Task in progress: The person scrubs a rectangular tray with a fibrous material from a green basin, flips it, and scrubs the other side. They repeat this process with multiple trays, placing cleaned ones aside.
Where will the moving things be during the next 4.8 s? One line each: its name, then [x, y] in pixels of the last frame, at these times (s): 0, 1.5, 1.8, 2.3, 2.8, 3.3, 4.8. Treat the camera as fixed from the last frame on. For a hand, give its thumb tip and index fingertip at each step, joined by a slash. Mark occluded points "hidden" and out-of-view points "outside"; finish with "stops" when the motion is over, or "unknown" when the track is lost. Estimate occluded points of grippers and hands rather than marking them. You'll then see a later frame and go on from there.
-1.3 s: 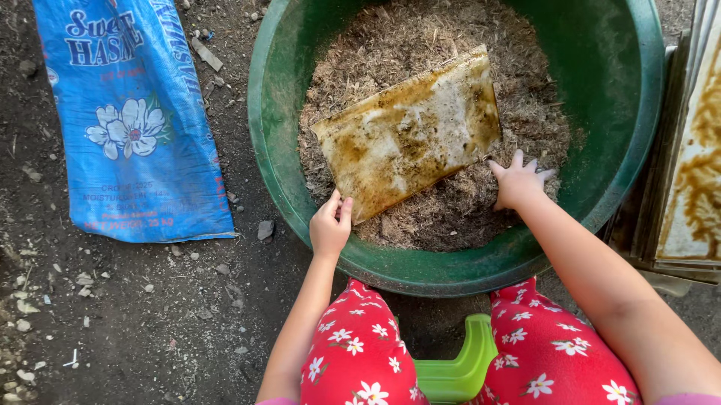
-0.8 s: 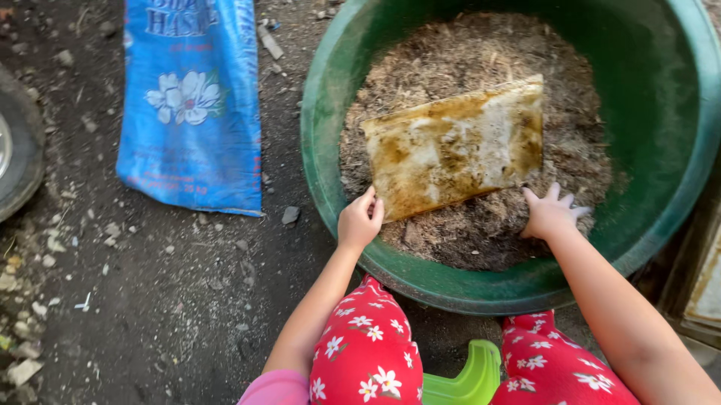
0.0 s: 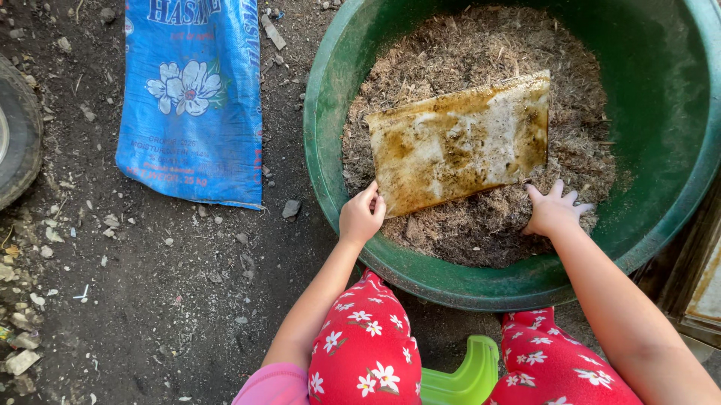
rectangular metal tray: [460, 144] [467, 136] [466, 167] [472, 175] [469, 173] [470, 171] [451, 166]
handful of brown fibrous material: hidden [569, 167] [458, 148] [535, 138] [518, 107] [459, 198] [433, 152]
left hand: [382, 197]/[377, 181] [404, 190]/[403, 178] [391, 199]/[389, 188] [400, 203]/[396, 191] [399, 201]/[394, 190] [395, 200]/[392, 190] [369, 188]/[365, 181]
right hand: [521, 236]/[528, 185] [549, 184]/[556, 158] [442, 175]/[468, 128] [520, 150]/[531, 133] [506, 127]/[500, 109] [429, 211]/[431, 184] [411, 172]/[407, 138]

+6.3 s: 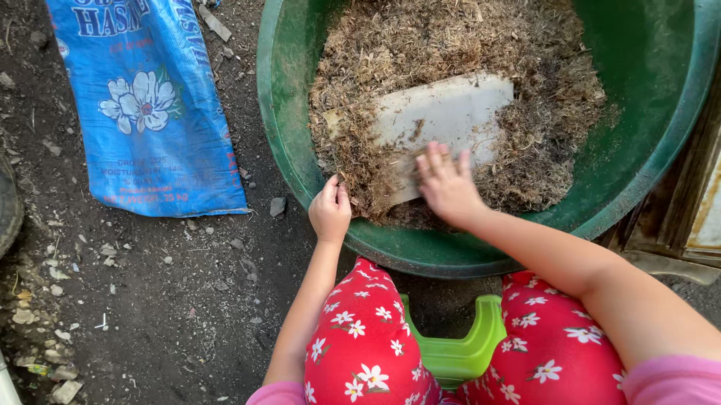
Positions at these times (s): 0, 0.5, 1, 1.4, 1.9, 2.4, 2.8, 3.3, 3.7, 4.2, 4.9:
rectangular metal tray: [426, 144] [422, 142] [421, 139] [416, 142] [422, 143] [424, 143] [422, 144] [421, 145] [423, 145] [427, 134] [445, 106]
handful of brown fibrous material: [439, 171] [519, 172] [384, 167] [356, 138] [357, 149] [369, 105] [386, 105] [515, 121] [374, 139] [544, 129] [441, 120]
left hand: [341, 186]/[339, 177] [341, 183]/[338, 176] [346, 185]/[339, 175] [344, 187]/[339, 189] [346, 188]/[338, 179] [347, 187]/[338, 179] [347, 186]/[338, 178] [348, 187]/[340, 179] [347, 186]/[338, 178] [350, 166]/[346, 155] [349, 163]/[350, 154]
right hand: [421, 186]/[421, 153] [503, 194]/[521, 155] [390, 209]/[374, 167] [368, 174]/[342, 156] [371, 188]/[349, 168] [364, 119]/[342, 95] [386, 127]/[368, 97] [493, 125]/[495, 102] [379, 156]/[358, 130] [510, 148]/[523, 112] [436, 146]/[440, 119]

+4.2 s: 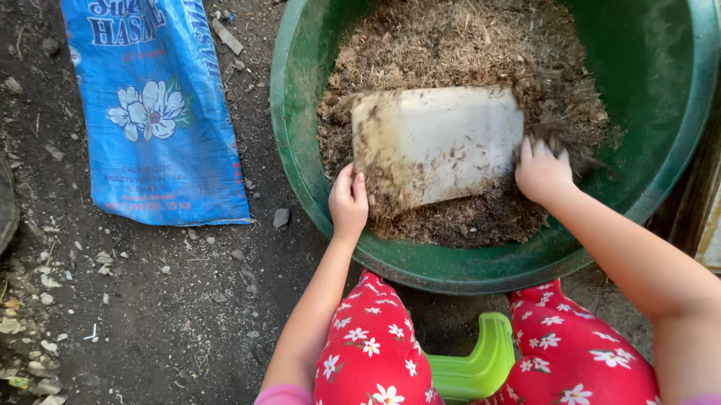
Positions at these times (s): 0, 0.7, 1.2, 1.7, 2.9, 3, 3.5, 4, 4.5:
rectangular metal tray: [437, 147] [454, 121] [455, 124] [455, 126] [447, 124] [449, 124] [475, 64] [439, 103] [451, 114]
handful of brown fibrous material: [549, 146] [451, 134] [375, 157] [384, 138] [578, 126] [569, 138] [568, 151] [546, 163] [543, 154]
left hand: [360, 177]/[356, 166] [358, 174]/[358, 165] [362, 172]/[364, 165] [364, 178]/[364, 171] [363, 142]/[348, 126] [378, 126]/[358, 112] [365, 76]/[367, 57] [347, 142]/[329, 127] [392, 179]/[392, 172]
right hand: [516, 164]/[528, 130] [445, 159]/[449, 133] [391, 177]/[370, 155] [389, 163]/[375, 138] [547, 147]/[577, 93] [540, 163]/[569, 112] [522, 200]/[552, 141] [513, 209]/[524, 147] [524, 190]/[524, 152]

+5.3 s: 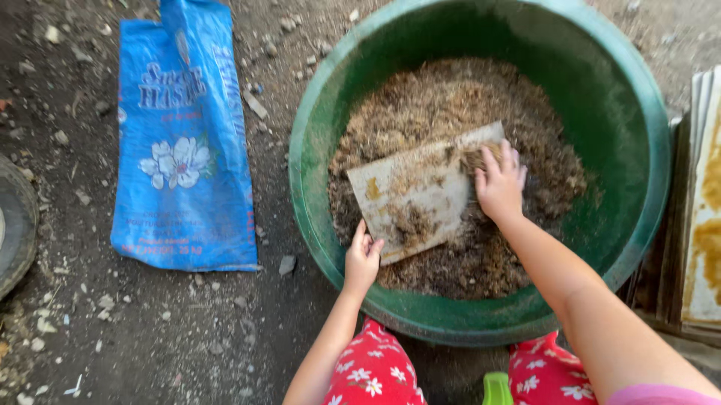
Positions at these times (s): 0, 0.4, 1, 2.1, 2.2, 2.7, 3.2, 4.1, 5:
rectangular metal tray: [431, 191] [421, 189] [456, 178] [429, 191] [429, 190] [431, 191] [435, 188] [436, 188] [445, 188]
handful of brown fibrous material: [487, 160] [371, 206] [524, 150] [492, 248] [493, 247] [488, 253] [399, 185] [502, 125] [526, 182]
left hand: [381, 241]/[363, 219] [363, 247]/[337, 222] [378, 245]/[376, 231] [375, 246]/[354, 220] [378, 250]/[357, 222] [379, 248]/[362, 223] [375, 253]/[360, 225] [392, 244]/[390, 241] [387, 247]/[386, 237]
right hand: [478, 164]/[488, 140] [369, 223]/[364, 207] [508, 158]/[513, 133] [472, 291]/[476, 247] [475, 291]/[475, 246] [495, 265]/[482, 239] [386, 214]/[373, 194] [491, 135]/[487, 118] [508, 179]/[519, 156]

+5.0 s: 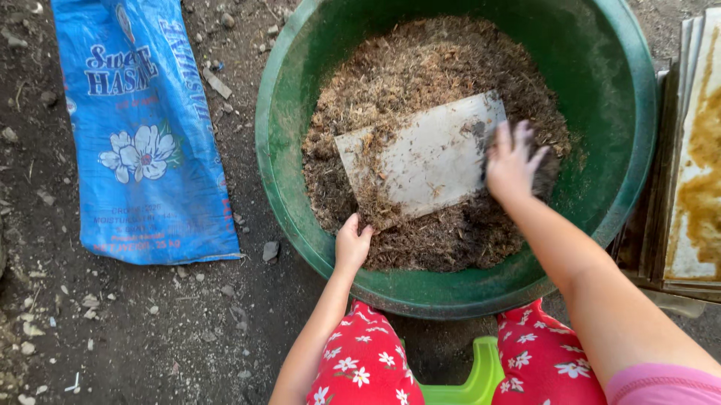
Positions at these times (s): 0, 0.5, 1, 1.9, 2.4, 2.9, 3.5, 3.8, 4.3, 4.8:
handful of brown fibrous material: [509, 149] [439, 176] [443, 161] [497, 140] [507, 120] [530, 138] [492, 215] [482, 219] [373, 186] [372, 146]
left hand: [371, 226]/[368, 216] [368, 229]/[367, 223] [368, 227]/[363, 220] [369, 226]/[360, 215] [372, 224]/[364, 213] [371, 221]/[359, 209] [371, 217]/[364, 206] [372, 216]/[365, 201] [368, 212]/[363, 199] [368, 213]/[357, 201]
right hand: [490, 146]/[501, 121] [452, 167]/[445, 168] [457, 148]/[454, 145] [488, 147]/[487, 141] [503, 116]/[499, 110] [505, 148]/[536, 120] [481, 239]/[502, 208] [479, 238]/[476, 199] [366, 217]/[348, 196] [362, 171]/[351, 152]

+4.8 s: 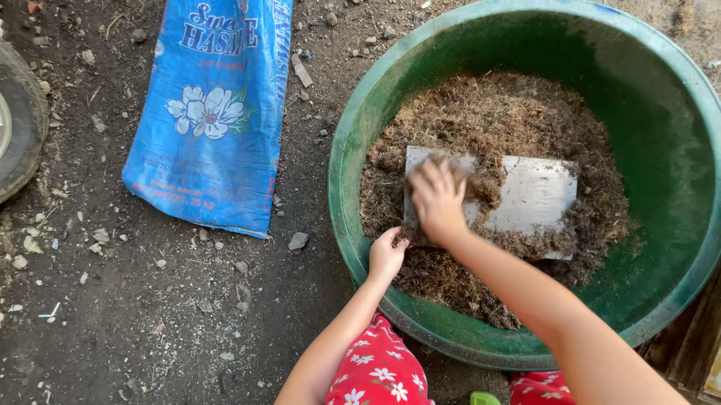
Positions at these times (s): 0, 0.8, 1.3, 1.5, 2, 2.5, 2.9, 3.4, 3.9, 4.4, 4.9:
handful of brown fibrous material: [435, 177] [549, 197] [425, 199] [439, 214] [577, 217] [567, 248] [518, 289] [462, 262] [451, 222] [436, 220] [590, 208]
left hand: [408, 238]/[399, 223] [407, 233]/[402, 223] [404, 234]/[402, 231] [407, 234]/[405, 230] [408, 230]/[403, 220] [405, 230]/[403, 222] [405, 234]/[404, 230] [392, 227]/[402, 228] [397, 231]/[400, 229] [411, 247]/[405, 235] [410, 240]/[405, 236]
right hand: [417, 196]/[412, 176] [534, 192]/[558, 173] [400, 225]/[397, 201] [429, 244]/[414, 225] [553, 224]/[565, 191] [541, 263]/[579, 241] [488, 320]/[507, 274] [466, 281]/[464, 250] [451, 240]/[438, 215] [412, 246]/[420, 209] [563, 196]/[579, 174]

